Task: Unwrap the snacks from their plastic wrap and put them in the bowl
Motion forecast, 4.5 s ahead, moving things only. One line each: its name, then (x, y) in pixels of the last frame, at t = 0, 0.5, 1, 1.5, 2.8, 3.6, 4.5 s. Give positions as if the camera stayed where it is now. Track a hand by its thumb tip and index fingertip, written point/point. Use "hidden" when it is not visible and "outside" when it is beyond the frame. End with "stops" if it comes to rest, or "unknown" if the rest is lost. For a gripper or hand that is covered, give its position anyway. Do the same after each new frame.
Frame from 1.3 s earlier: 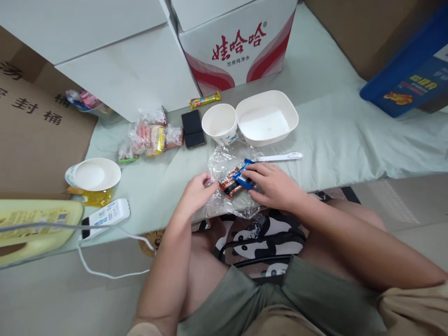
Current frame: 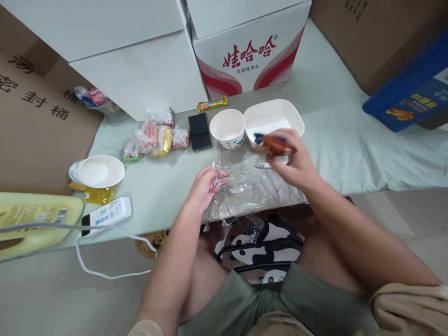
clear plastic wrap: (244, 189) (247, 188) (225, 189) (221, 190) (226, 191) (232, 179) (234, 188)
blue and brown snack packets: (273, 145) (265, 140) stops
left hand: (221, 174)/(217, 174) (223, 174)/(220, 174) (195, 165)/(193, 167) (175, 163)/(168, 160) (197, 186)/(192, 185) (202, 170)/(188, 167) (184, 154)/(204, 158)
right hand: (271, 156)/(264, 136) (272, 138)/(263, 132) (253, 198)/(234, 182) (250, 205)/(235, 182) (261, 176)/(255, 168) (266, 163)/(266, 146) (250, 184)/(248, 184)

